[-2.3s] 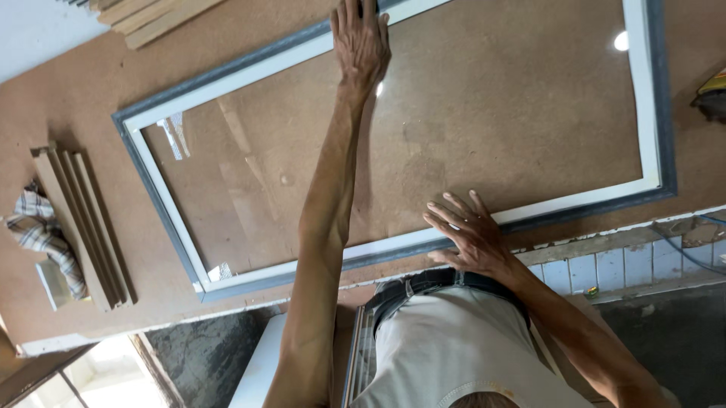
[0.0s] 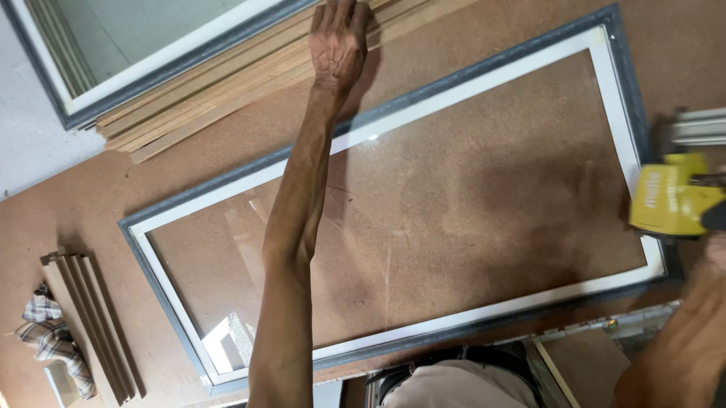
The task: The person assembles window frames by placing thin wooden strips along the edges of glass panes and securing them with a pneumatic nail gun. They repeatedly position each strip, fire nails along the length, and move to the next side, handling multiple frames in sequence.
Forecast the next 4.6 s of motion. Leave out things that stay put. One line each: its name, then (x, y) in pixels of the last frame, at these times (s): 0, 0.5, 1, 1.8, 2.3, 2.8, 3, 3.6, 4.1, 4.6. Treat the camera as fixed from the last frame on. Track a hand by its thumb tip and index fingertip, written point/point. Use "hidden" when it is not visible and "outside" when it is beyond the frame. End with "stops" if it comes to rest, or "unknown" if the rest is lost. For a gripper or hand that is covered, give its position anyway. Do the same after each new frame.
yellow pneumatic nail gun: hidden (649, 170) (662, 175) (656, 174) (651, 175) (636, 167) (642, 167) (630, 104) (633, 106) (580, 129)
long thin wooden strip: hidden (336, 128) (341, 146) (344, 137) (348, 141) (351, 134) (348, 136) (349, 144) (352, 144) (346, 146)
left hand: (359, 10)/(365, 0) (362, 114)/(374, 97) (358, 148)/(363, 132) (334, 141)/(350, 126) (348, 145)/(356, 133) (429, 107)/(433, 94) (488, 73)/(499, 59) (489, 78)/(500, 61) (491, 83)/(504, 63) (476, 87)/(486, 66)

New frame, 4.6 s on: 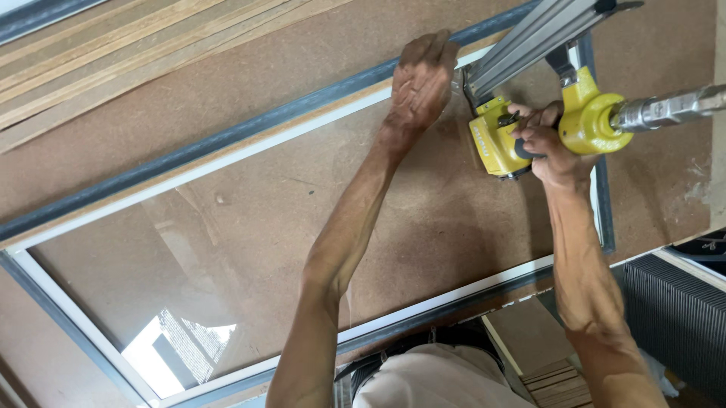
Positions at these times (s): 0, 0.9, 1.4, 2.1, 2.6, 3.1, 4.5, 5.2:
yellow pneumatic nail gun: (542, 113) (485, 134) (379, 161) (335, 188) (281, 208) (192, 235) (245, 175) (168, 212)
long thin wooden strip: (293, 125) (303, 120) (299, 102) (323, 108) (310, 103) (295, 114) (251, 87) (251, 87)
short thin wooden strip: hidden hidden hidden hidden hidden hidden (20, 319) (113, 297)
left hand: (436, 61)/(448, 39) (367, 94)/(367, 81) (257, 130)/(255, 121) (265, 133)/(267, 123) (209, 148)/(211, 139) (151, 176)/(153, 167) (43, 325)/(16, 333) (133, 309)/(123, 306)
right hand: (534, 129)/(542, 136) (479, 151)/(486, 149) (373, 172)/(380, 159) (336, 198)/(338, 195) (280, 221)/(281, 206) (194, 242)/(189, 234) (248, 178)/(241, 153) (165, 218)/(154, 195)

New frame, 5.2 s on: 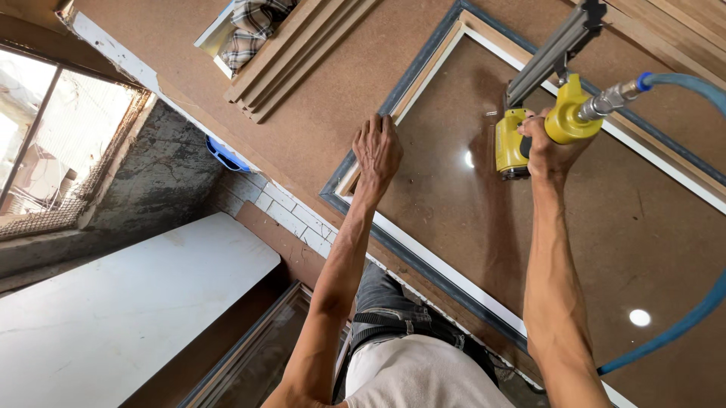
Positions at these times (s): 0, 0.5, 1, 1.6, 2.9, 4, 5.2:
yellow pneumatic nail gun: (542, 122) (533, 90) (501, 38) (501, 43) (444, 96) (376, 183) outside
short thin wooden strip: (397, 108) (400, 79) (391, 58) (389, 62) (369, 82) (326, 136) (533, 185)
left hand: (389, 128)/(389, 119) (397, 119)/(396, 107) (403, 128)/(402, 120) (405, 131)/(403, 122) (410, 130)/(409, 116) (369, 184)/(369, 168) (631, 176)/(647, 152)
right hand: (536, 123)/(557, 107) (540, 118)/(544, 115) (521, 86)/(527, 86) (529, 86)/(534, 84) (492, 150)/(495, 146) (438, 197)/(441, 195) outside

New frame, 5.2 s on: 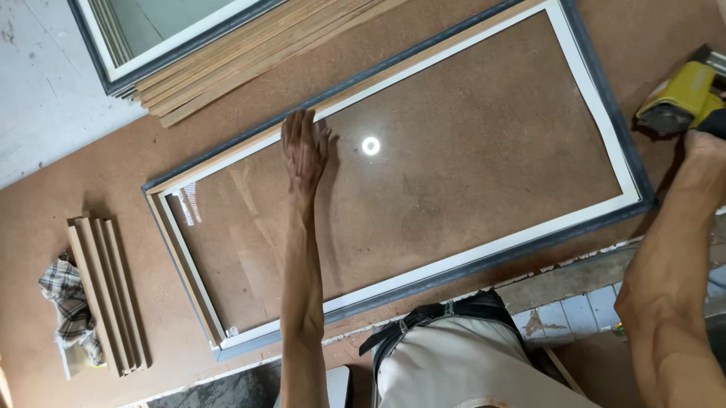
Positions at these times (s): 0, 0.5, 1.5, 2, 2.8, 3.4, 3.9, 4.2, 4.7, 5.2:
gray window frame with glass pane: (397, 176) (393, 193) (277, 277) (317, 204) (369, 208) (378, 203) stops
yellow pneumatic nail gun: (692, 96) (638, 119) (638, 119) (638, 119) (638, 119) (638, 119) (638, 119) (638, 119) (638, 119) (698, 124)
left hand: (326, 129)/(309, 114) (348, 120)/(319, 115) outside (328, 337)/(337, 321) (202, 201)/(177, 199) (190, 183)/(171, 191) (324, 23)/outside unknown
right hand: (706, 81)/(699, 84) (492, 296)/(488, 293) (341, 144)/(333, 132) unknown

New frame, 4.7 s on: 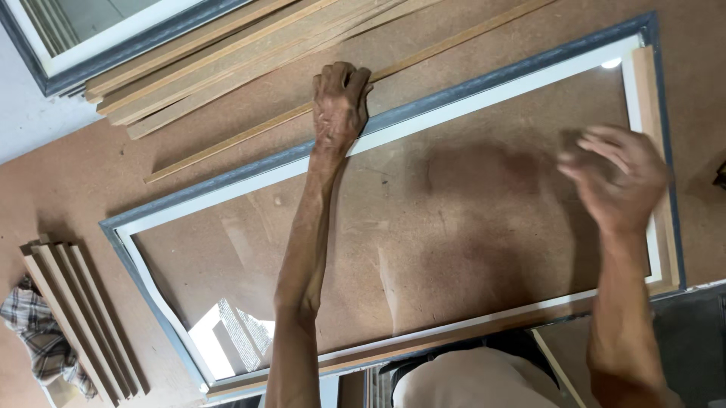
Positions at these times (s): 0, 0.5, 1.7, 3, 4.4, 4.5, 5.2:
yellow pneumatic nail gun: (720, 176) outside outside (642, 135) (424, 198) (390, 207) (349, 216)
long thin wooden strip: (352, 86) (328, 101) (355, 128) (349, 143) (388, 106) (389, 106) (403, 114)
left hand: (372, 86)/(368, 77) (391, 84)/(381, 74) (485, 81)/(492, 74) (498, 86)/(510, 74) (354, 132)/(356, 123) (314, 147)/(314, 138) (308, 156)/(312, 148)
right hand: (568, 160)/(592, 140) outside outside (633, 139)/(658, 129) (433, 192)/(446, 184) (404, 196)/(415, 186) (375, 212)/(382, 200)

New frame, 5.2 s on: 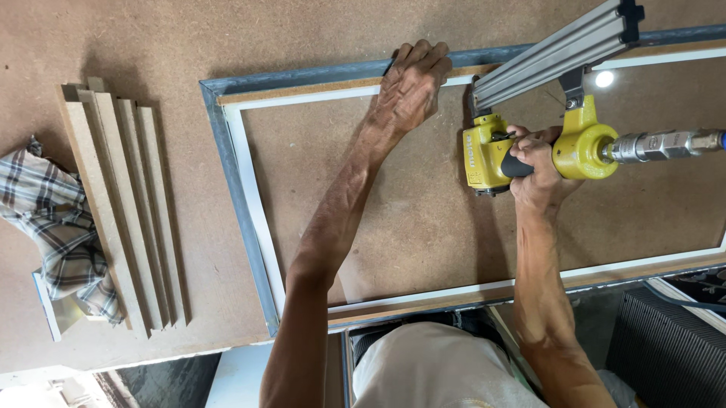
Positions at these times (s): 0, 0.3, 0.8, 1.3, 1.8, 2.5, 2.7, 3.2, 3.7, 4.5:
yellow pneumatic nail gun: (537, 138) (499, 146) (396, 143) (408, 150) (456, 130) (412, 108) (393, 119) (388, 118) (315, 65) (323, 66)
long thin wooden strip: (488, 69) (510, 53) (513, 54) (533, 59) (476, 13) stops
short thin wooden strip: hidden hidden hidden hidden (185, 189) (207, 194) (258, 198) (257, 183) (268, 177) (271, 185)
left hand: (436, 75)/(445, 67) (415, 69)/(424, 56) (319, 78)/(326, 70) (320, 88)/(329, 76) (194, 170)/(182, 158) (218, 218)/(204, 205) (266, 208)/(248, 196) (260, 195)/(249, 182) (269, 190)/(261, 185) (274, 192)/(272, 191)
right hand: (530, 146)/(546, 134) (490, 154)/(511, 140) (389, 149)/(402, 138) (407, 160)/(417, 151) (464, 133)/(477, 120) (408, 115)/(434, 72) (388, 125)/(399, 95) (390, 127)/(394, 119) (317, 65)/(331, 71) (336, 74)/(342, 78)

